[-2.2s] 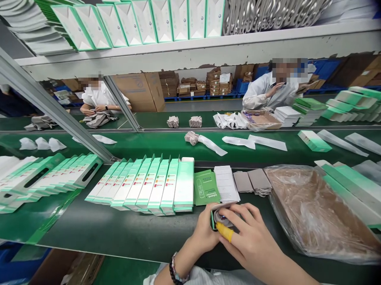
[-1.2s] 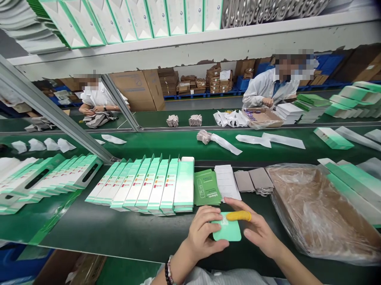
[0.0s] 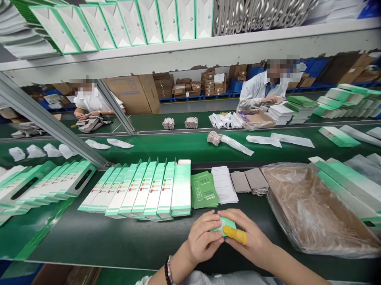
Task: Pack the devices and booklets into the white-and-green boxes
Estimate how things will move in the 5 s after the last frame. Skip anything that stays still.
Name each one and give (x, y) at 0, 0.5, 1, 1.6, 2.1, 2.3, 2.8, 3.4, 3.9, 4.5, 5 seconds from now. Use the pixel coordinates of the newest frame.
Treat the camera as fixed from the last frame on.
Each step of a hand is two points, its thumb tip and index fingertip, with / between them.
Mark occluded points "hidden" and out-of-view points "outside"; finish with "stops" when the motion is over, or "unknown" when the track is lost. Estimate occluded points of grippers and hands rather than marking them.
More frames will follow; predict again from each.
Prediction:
white-and-green box: (224, 228) (209, 144) (269, 136) stops
stack of green booklets: (204, 190) (204, 190) (204, 190) (204, 190) (204, 190) (204, 190) (205, 185) (202, 184) stops
left hand: (218, 243)/(222, 238) (233, 250)/(234, 250) unknown
right hand: (230, 237)/(220, 223) (217, 148)/(218, 146) (204, 159)/(205, 156) (227, 231)/(216, 226) (225, 205)/(211, 198) (219, 208)/(209, 200) (224, 210)/(222, 207) (222, 211)/(220, 210) (211, 210)/(210, 201) (210, 202)/(212, 193) (202, 193)/(204, 187)

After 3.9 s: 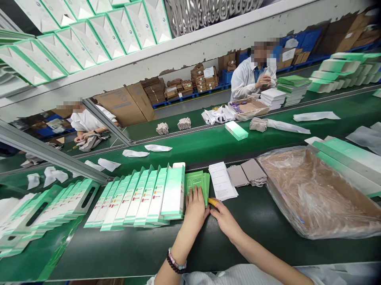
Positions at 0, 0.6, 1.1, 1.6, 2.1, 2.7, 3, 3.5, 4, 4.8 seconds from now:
stack of green booklets: (197, 185) (196, 185) (196, 184) (233, 234) (218, 222) (197, 183) stops
green booklet: hidden hidden hidden hidden hidden hidden hidden (207, 227) (217, 240) (205, 223)
white leaflet: hidden hidden hidden hidden hidden hidden hidden (217, 184) (217, 184) (219, 224)
left hand: (204, 205)/(199, 188) (205, 205)/(198, 187) (204, 207)/(194, 187) (226, 242)/(221, 205) (213, 231)/(209, 224) (209, 219)/(205, 199) (205, 222)/(206, 204) (193, 219)/(210, 219) (210, 237)/(216, 223) (213, 219)/(213, 205)
right hand: (209, 210)/(207, 201) (208, 201)/(211, 192) (198, 194)/(201, 187) (236, 233)/(232, 235) (229, 237)/(224, 209) (199, 179)/(200, 173) (199, 192)/(195, 185) (213, 242)/(207, 241) (229, 195)/(224, 193) (225, 222)/(216, 212)

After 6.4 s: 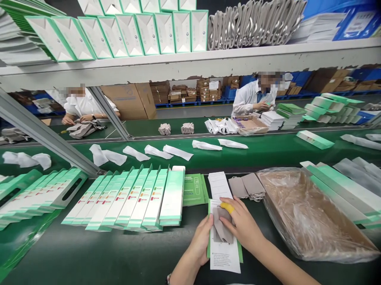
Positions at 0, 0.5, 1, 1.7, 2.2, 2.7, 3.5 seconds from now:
green booklet: (224, 236) (218, 221) (212, 209) (239, 257) (229, 250) (208, 238) (216, 215)
white leaflet: (224, 241) (216, 222) (209, 207) (239, 256) (229, 258) (223, 249) (220, 212)
grey cloth pouch: (223, 225) (215, 217) (209, 210) (237, 259) (227, 243) (211, 228) hidden
device in white sleeve: (207, 146) (210, 142) (223, 139) (241, 210) (245, 202) (221, 234) (219, 214)
right hand: (224, 216)/(219, 204) (202, 149)/(201, 143) (222, 122)/(221, 125) (235, 194)/(236, 193) (248, 200)/(247, 191) (216, 212)/(214, 200) (212, 222)/(213, 203)

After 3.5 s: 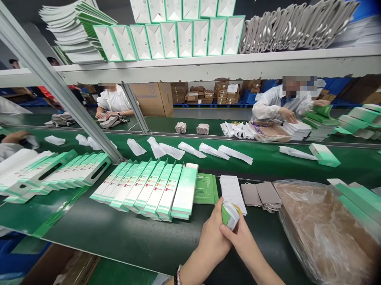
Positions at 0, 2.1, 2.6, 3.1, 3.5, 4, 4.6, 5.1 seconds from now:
green booklet: (227, 215) hidden (268, 239) (242, 206) (230, 225) hidden hidden hidden
device in white sleeve: (232, 214) hidden (290, 204) (254, 185) (236, 215) (231, 230) (232, 229) (234, 228)
white-and-green box: hidden (199, 226) (222, 241) (231, 255) (230, 234) (231, 230) (227, 225) (230, 230)
left hand: (233, 228)/(221, 198) (178, 229)/(184, 203) (229, 265)/(223, 213) (234, 273)/(230, 210) (241, 245)/(232, 211) (239, 246)/(234, 220) (238, 239)/(236, 214) (237, 245)/(231, 220)

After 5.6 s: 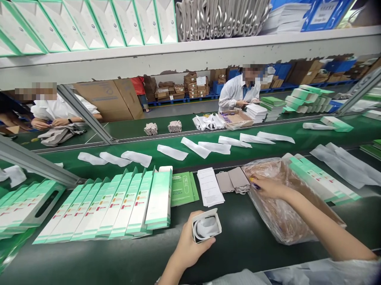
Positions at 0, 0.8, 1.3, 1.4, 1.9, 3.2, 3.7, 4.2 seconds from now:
white-and-green box: (207, 226) (208, 229) (208, 229) (207, 228) (207, 227) (197, 236) (194, 238) (199, 242)
blue battery pack: hidden (270, 185) (269, 186) (270, 187) (269, 188) hidden (205, 227) hidden
left hand: (213, 238)/(207, 215) (212, 238)/(207, 216) (214, 239)/(209, 217) (214, 239)/(208, 217) (214, 239)/(208, 216) (215, 240)/(209, 213) (196, 239)/(201, 216) (211, 264)/(204, 241)
right hand: (259, 190)/(249, 184) (270, 204)/(261, 198) (275, 196)/(272, 196) (273, 209)/(270, 209) (275, 204)/(274, 204) (213, 238)/(202, 233) (213, 223)/(205, 207) (217, 238)/(206, 224)

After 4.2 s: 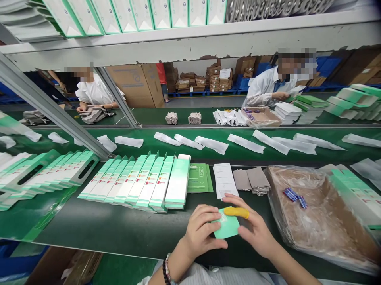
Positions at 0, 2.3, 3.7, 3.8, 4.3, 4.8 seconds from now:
white-and-green box: (226, 224) hidden (276, 134) stops
green booklet: hidden (198, 175) (213, 231) (215, 232) (226, 227) (226, 229)
white leaflet: hidden (224, 178) (223, 189) (217, 213) (226, 232) (227, 233)
left hand: (227, 248)/(223, 227) (212, 215)/(218, 213) (208, 218)/(221, 221) (207, 209)/(224, 215) (221, 220)/(223, 211) (221, 218)/(221, 212)

